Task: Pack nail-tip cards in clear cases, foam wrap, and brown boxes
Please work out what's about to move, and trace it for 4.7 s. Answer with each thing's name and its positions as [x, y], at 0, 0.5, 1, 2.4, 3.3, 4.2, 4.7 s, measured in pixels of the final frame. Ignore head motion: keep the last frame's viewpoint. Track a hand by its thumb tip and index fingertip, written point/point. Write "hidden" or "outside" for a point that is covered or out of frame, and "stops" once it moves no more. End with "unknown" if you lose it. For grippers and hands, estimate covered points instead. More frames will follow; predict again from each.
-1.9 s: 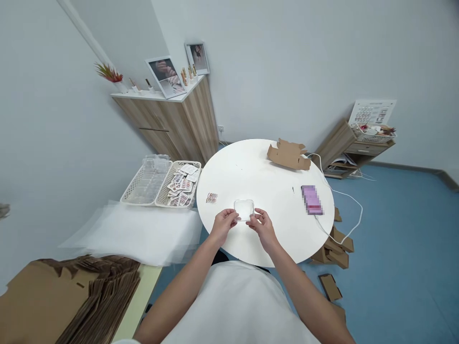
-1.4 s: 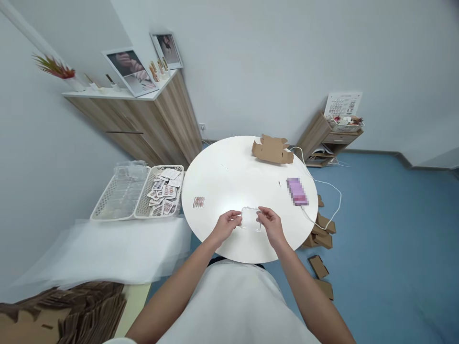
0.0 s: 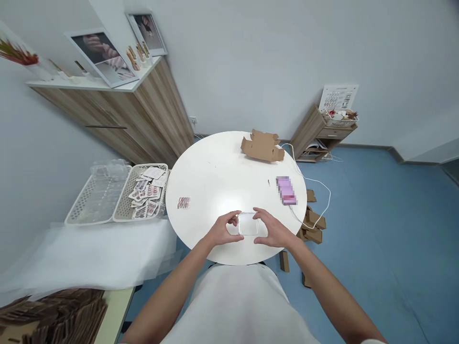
clear plastic hinged case: [247, 225] [247, 220] [251, 225] [240, 222] [240, 221] [242, 211] [241, 210]
left hand: [242, 238]/[244, 213] [246, 234]/[243, 210] [248, 240]/[245, 213] [233, 241]/[231, 225] [234, 236]/[231, 225] [236, 230]/[234, 219] [232, 230]/[230, 221]
right hand: [258, 245]/[254, 222] [257, 233]/[253, 219] [259, 238]/[257, 224] [251, 230]/[252, 224] [248, 235]/[249, 224] [250, 225]/[248, 217] [249, 224]/[250, 218]

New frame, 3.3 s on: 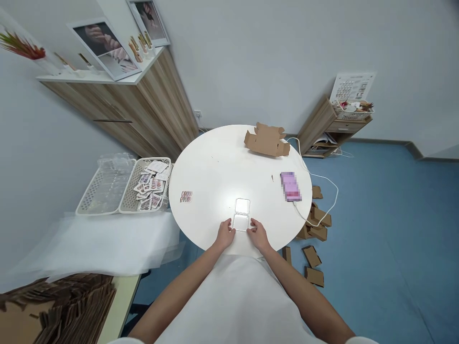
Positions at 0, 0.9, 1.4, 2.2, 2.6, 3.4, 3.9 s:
clear plastic hinged case: [242, 216] [244, 207] stops
nail-tip card: [186, 197] [186, 197] [186, 197] [186, 197] [187, 198] [191, 203] [231, 220]
left hand: [235, 231]/[232, 220] [238, 225]/[236, 214] [234, 225]/[231, 216] [183, 203]/[181, 190] [183, 204]/[184, 192] [187, 211]/[187, 195] [224, 228]/[228, 212]
right hand: [249, 230]/[251, 219] [251, 221]/[250, 213] [251, 219]/[252, 213] [193, 205]/[197, 194] [193, 205]/[196, 193] [197, 210]/[199, 194] [236, 229]/[238, 213]

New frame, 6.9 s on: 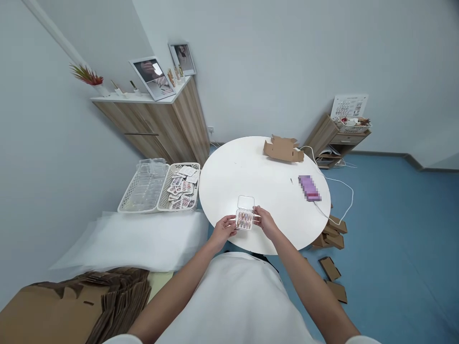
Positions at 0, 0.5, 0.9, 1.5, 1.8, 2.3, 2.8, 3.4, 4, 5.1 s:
clear plastic hinged case: [245, 214] [238, 218] [235, 224] [231, 222] [242, 221] [253, 223] [246, 222] [216, 205] [213, 194] [213, 191]
nail-tip card: [244, 220] [237, 226] [236, 226] [240, 224] [242, 222] [253, 224] [247, 224] [217, 208] [213, 196] [213, 193]
left hand: [237, 225]/[236, 218] [228, 229]/[228, 222] [225, 227]/[227, 221] [224, 229]/[224, 222] [235, 227]/[234, 220] [247, 229]/[243, 223] [240, 229]/[238, 226] [212, 213]/[211, 207] [211, 203]/[207, 195] [212, 202]/[205, 192]
right hand: [257, 207]/[253, 209] [247, 212]/[247, 209] [245, 222]/[245, 218] [243, 224]/[243, 223] [249, 227]/[252, 226] [261, 228]/[264, 226] [253, 227]/[256, 224] [223, 210]/[225, 206] [217, 200]/[220, 195] [215, 198]/[220, 192]

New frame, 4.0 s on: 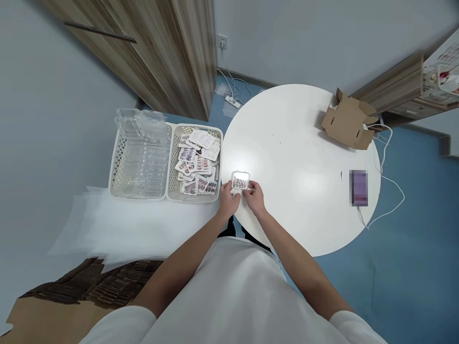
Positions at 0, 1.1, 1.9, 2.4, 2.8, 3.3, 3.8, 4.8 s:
white foam wrap sheet: hidden hidden hidden hidden hidden [166, 232] [169, 227] [184, 227]
left hand: [238, 194]/[232, 180] [240, 194]/[229, 177] [240, 199]/[226, 179] [243, 239]/[238, 226] [217, 258]/[209, 246] [196, 245]/[186, 234] [194, 244]/[186, 232] [197, 238]/[189, 231]
right hand: [246, 191]/[249, 182] [244, 189]/[250, 178] [248, 204]/[254, 184] [270, 227]/[266, 218] [234, 239]/[230, 232] [190, 235]/[192, 218] [191, 221]/[202, 202] [200, 265]/[188, 260]

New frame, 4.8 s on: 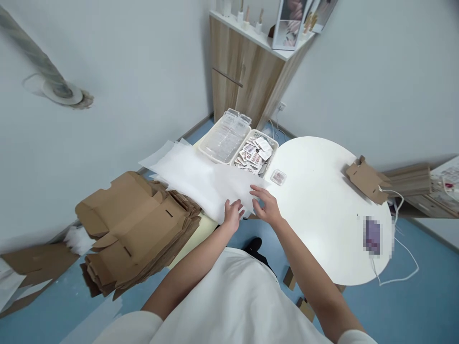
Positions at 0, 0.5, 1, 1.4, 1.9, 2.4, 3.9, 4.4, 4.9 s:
clear plastic hinged case: [278, 177] [278, 177] [278, 177] [278, 177] [278, 177] [278, 177] [324, 226] [326, 237] [325, 241]
nail-tip card: [278, 177] [278, 177] [278, 177] [278, 177] [278, 177] [278, 177] [319, 228] [319, 237] [317, 240]
white foam wrap sheet: [235, 187] [289, 204] [301, 222] [299, 219] [294, 215] stops
left hand: [239, 200]/[229, 198] [284, 219]/[280, 212] [300, 230]/[296, 219] [304, 236]/[305, 223] [305, 244]/[309, 234] [292, 214]/[290, 202] [314, 227]/[315, 225] [316, 238]/[318, 237] [305, 249]/[306, 240]
right hand: [255, 202]/[249, 194] [310, 248]/[308, 237] [328, 270]/[328, 257] [330, 266]/[329, 254] [326, 253]/[324, 246] [317, 230]/[318, 220] [324, 244]/[325, 233] [321, 254]/[319, 240] [317, 253]/[313, 252]

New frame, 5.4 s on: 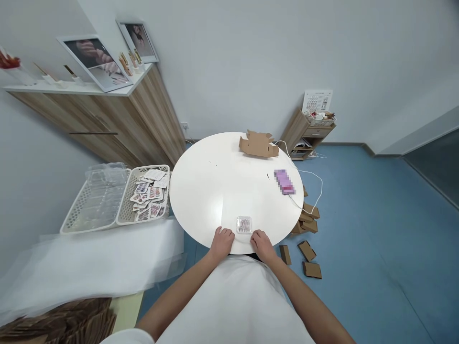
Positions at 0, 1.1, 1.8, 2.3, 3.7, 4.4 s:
left hand: [229, 239]/[233, 240] [232, 235]/[234, 229] [229, 232]/[232, 221] [231, 243]/[235, 227] [232, 214]/[232, 216] [240, 226]/[244, 216]
right hand: [253, 241]/[250, 241] [250, 229]/[248, 221] [246, 230]/[244, 220] [246, 239]/[244, 231] [248, 213]/[246, 213] [251, 210]/[255, 202]

